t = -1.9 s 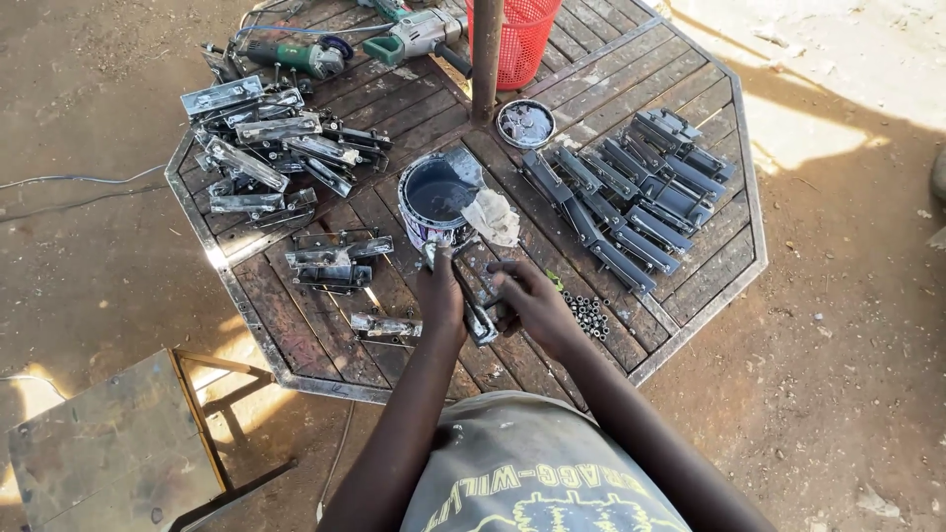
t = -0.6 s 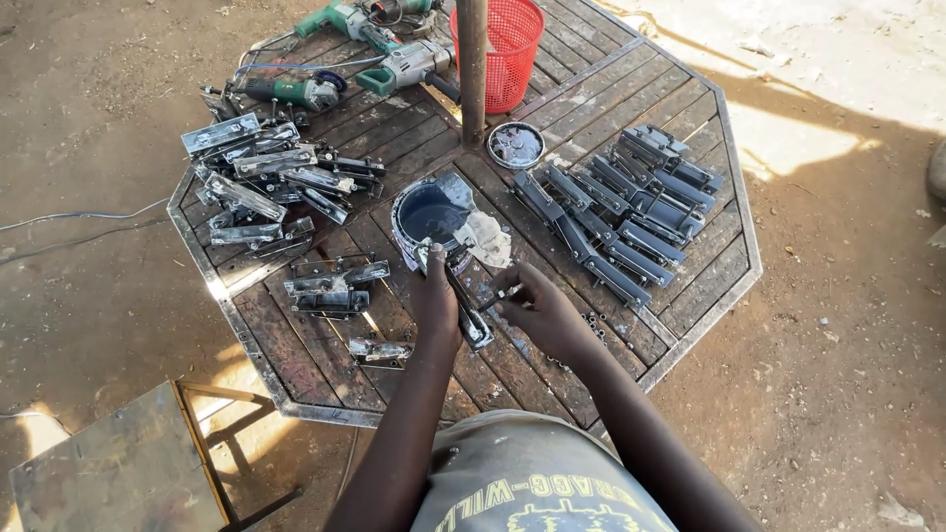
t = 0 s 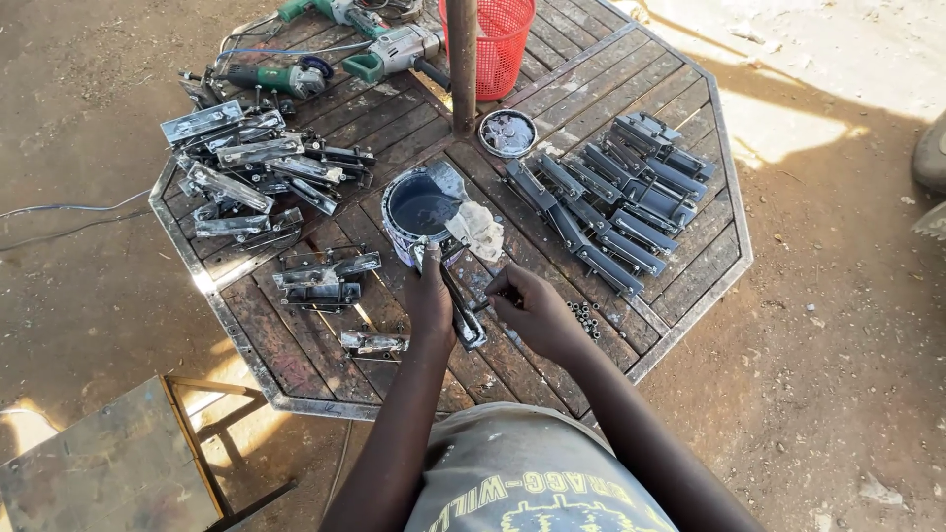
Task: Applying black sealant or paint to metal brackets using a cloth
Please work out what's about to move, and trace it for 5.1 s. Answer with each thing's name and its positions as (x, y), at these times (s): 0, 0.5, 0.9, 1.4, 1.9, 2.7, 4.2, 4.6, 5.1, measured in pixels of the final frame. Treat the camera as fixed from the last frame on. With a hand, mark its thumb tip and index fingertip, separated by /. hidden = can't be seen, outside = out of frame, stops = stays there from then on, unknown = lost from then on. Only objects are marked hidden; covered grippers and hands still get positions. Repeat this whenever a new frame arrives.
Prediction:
metal bracket with bolts: (457, 299) (457, 298) (451, 301) (449, 299) (446, 298) (440, 282) (453, 270) stops
left hand: (429, 235)/(434, 261) (426, 241)/(432, 266) (423, 243)/(428, 267) (418, 247)/(433, 260) (404, 251)/(433, 255) (393, 240)/(427, 242) (418, 239)/(454, 246) (409, 234)/(457, 246) (414, 242)/(450, 250)
right hand: (494, 298)/(494, 292) (489, 305)/(489, 285) (497, 305)/(489, 273) (505, 290)/(493, 307) (485, 298)/(478, 295) (483, 296)/(486, 312) (489, 295)/(492, 296) (490, 293)/(493, 314) (483, 309)/(476, 307)

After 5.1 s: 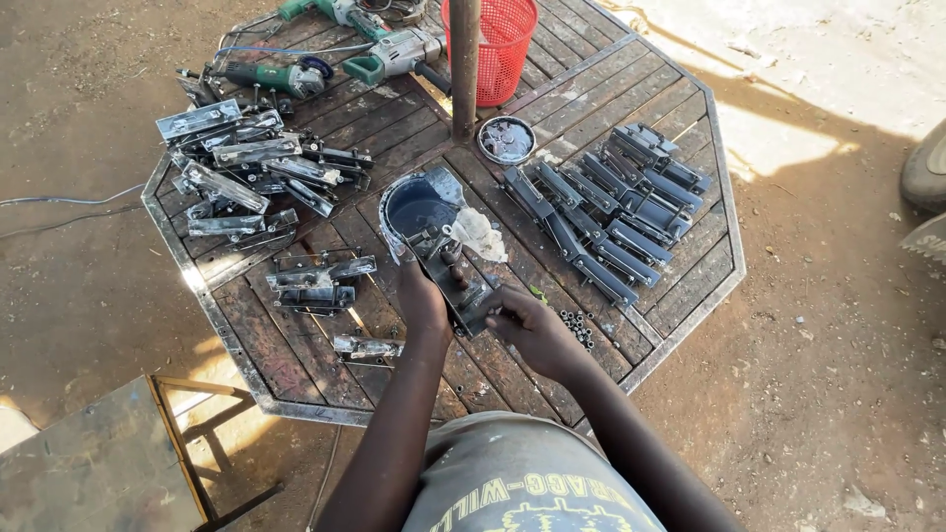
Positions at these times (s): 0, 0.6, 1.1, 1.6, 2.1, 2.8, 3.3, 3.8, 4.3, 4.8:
metal bracket with bolts: (451, 281) (453, 280) (457, 281) (454, 280) (455, 277) (457, 279) (475, 298) (478, 299) (481, 291) (480, 284)
left hand: (413, 248)/(449, 257) (416, 247)/(455, 257) (423, 250)/(459, 257) (412, 246)/(456, 257) (409, 240)/(456, 254) (408, 242)/(456, 258) (454, 247)/(473, 254) (473, 251)/(487, 255) (475, 242)/(494, 253) (472, 238)/(489, 242)
right hand: (482, 319)/(475, 316) (495, 308)/(494, 315) (492, 327)/(493, 302) (494, 318)/(495, 312) (486, 319)/(486, 292) (491, 319)/(490, 294) (545, 258)/(531, 235) (518, 262)/(503, 245) (512, 238)/(505, 236) (520, 227)/(513, 236)

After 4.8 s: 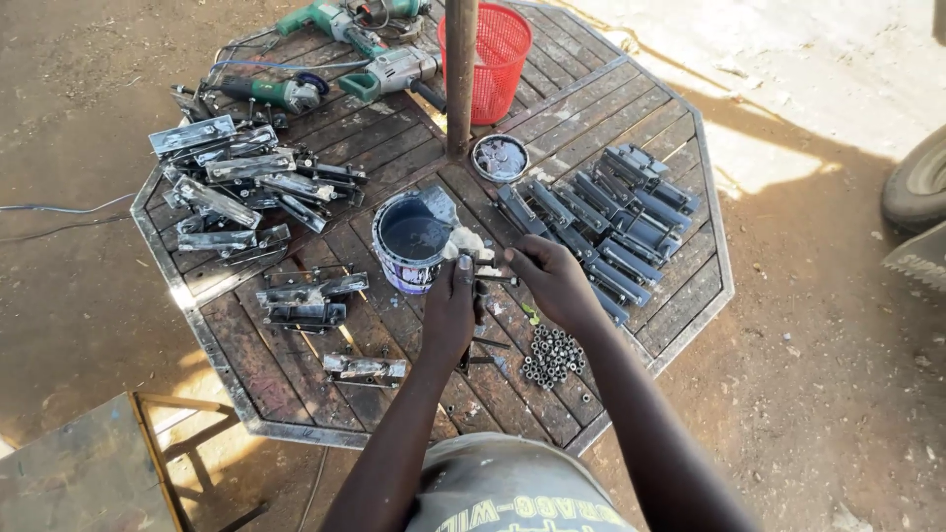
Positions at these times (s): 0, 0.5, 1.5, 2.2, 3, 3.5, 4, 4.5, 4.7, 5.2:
metal bracket with bolts: (471, 309) (472, 309) (488, 315) (486, 320) (482, 318) (479, 318) (477, 318) (465, 320) (476, 321) (455, 340)
left hand: (463, 263)/(481, 265) (464, 264)/(476, 259) (479, 268)/(496, 274) (478, 276)/(498, 283) (470, 269)/(481, 286) (476, 273)/(475, 289) (474, 273)/(471, 287) (451, 269)/(429, 280) (461, 268)/(453, 286) (461, 321)/(450, 318)
right hand: (511, 253)/(505, 262) (518, 247)/(512, 259) (520, 256)/(513, 281) (514, 280)/(508, 283) (532, 269)/(516, 287) (511, 286)/(512, 296) (505, 304)/(511, 287) (490, 311)/(503, 312) (473, 325)/(487, 315) (476, 334)/(481, 335)

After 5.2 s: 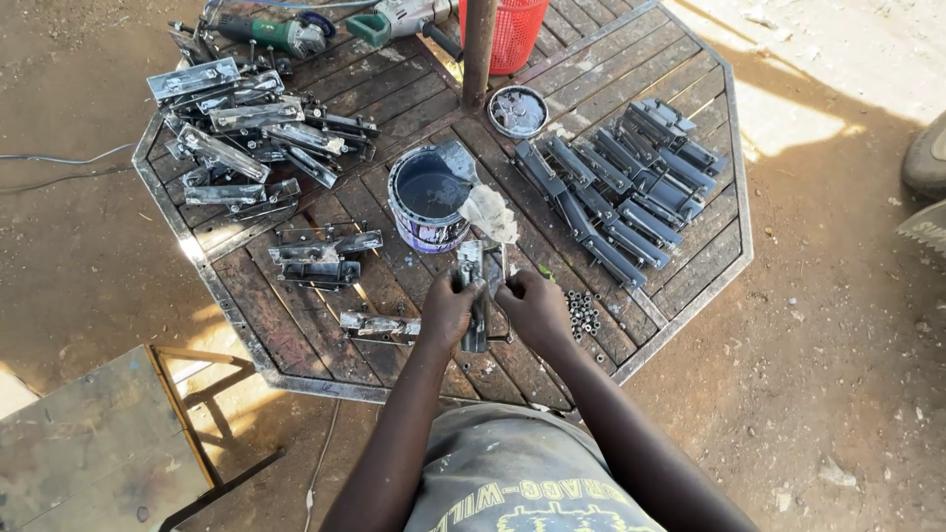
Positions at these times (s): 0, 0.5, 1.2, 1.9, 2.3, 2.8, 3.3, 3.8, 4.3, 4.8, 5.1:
metal bracket with bolts: (475, 297) (433, 328) (471, 332) (486, 337) (473, 337) (483, 313) (487, 312) (480, 328) (423, 370) (440, 363) (390, 373)
left hand: (481, 279)/(468, 276) (421, 302)/(419, 305) (451, 319)/(458, 321) (472, 323)/(476, 329) (446, 332)/(457, 332) (458, 289)/(456, 297) (463, 281)/(460, 291) (475, 302)/(466, 309) (420, 342)/(405, 357) (448, 340)/(421, 351) (392, 353)/(381, 365)
right hand: (497, 292)/(502, 293) (448, 295)/(442, 313) (486, 320)/(494, 328) (493, 331)/(495, 342) (524, 279)/(524, 302) (516, 269)/(510, 295) (514, 277)/(514, 304) (479, 308)/(485, 322) (473, 377)/(474, 362) (478, 370)/(481, 351) (464, 357)/(467, 356)

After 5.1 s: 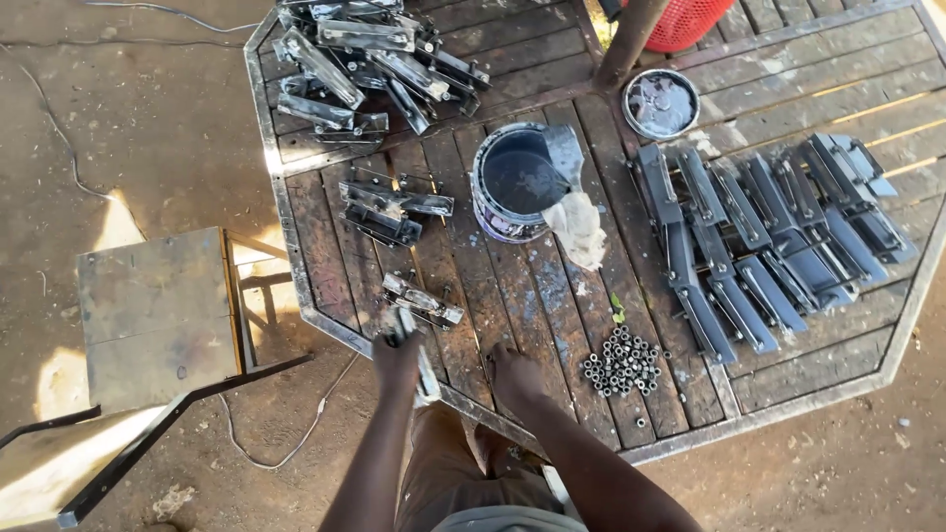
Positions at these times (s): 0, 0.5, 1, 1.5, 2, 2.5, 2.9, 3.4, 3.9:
metal bracket with bolts: (412, 352) (360, 271) stops
metal bracket with bolts: (423, 301) (423, 301) (424, 299) (505, 327) (517, 346) (547, 348) (565, 350) stops
left hand: (420, 335)/(406, 340) (378, 273)/(350, 258) (437, 311)/(441, 295) (495, 288)/(495, 291) (511, 308)/(533, 311) (548, 312)/(558, 313) (571, 314)/(581, 337) (569, 310)/(582, 327) (560, 314)/(577, 318)
right hand: (493, 360)/(497, 358) (478, 360)/(482, 344) (561, 354)/(563, 350) (529, 346)/(533, 335) (575, 316)/(567, 304) (618, 315)/(610, 301) (640, 295)/(633, 278) (654, 289)/(651, 282) (619, 291)/(610, 303)

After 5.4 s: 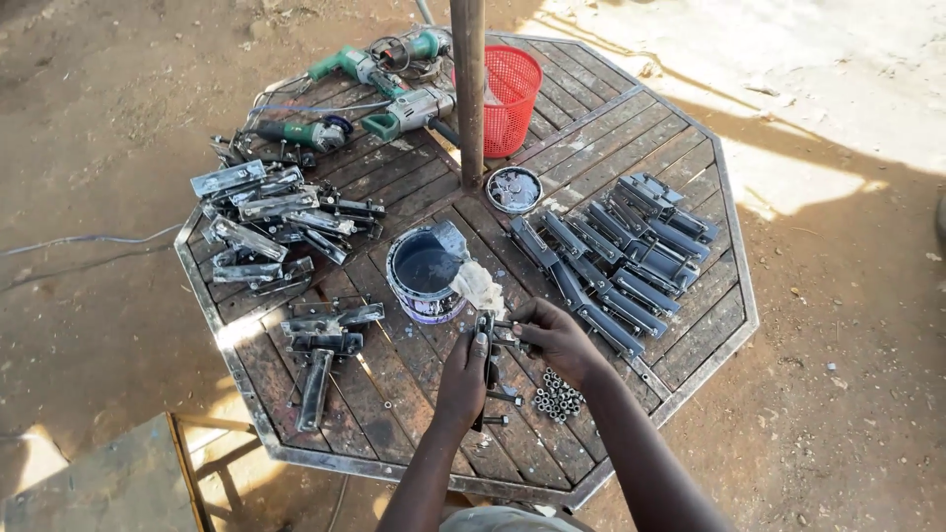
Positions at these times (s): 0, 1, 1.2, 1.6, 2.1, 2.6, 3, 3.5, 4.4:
metal bracket with bolts: (486, 365) (442, 346) (447, 327) (444, 322) (446, 322) (445, 325) (448, 326) (425, 310) (418, 297)
left hand: (475, 338)/(492, 337) (446, 320)/(462, 325) (452, 301)/(469, 308) (446, 292)/(463, 302) (447, 293)/(466, 302) (449, 296)/(466, 306) (437, 289)/(455, 297) (424, 275)/(436, 291) (414, 266)/(430, 278)
right hand: (509, 327)/(511, 318) (479, 308)/(484, 313) (491, 291)/(486, 305) (495, 286)/(492, 292) (488, 290)/(489, 295) (490, 295)/(495, 290) (483, 310)/(483, 313) (437, 332)/(444, 330) (445, 311)/(450, 321)

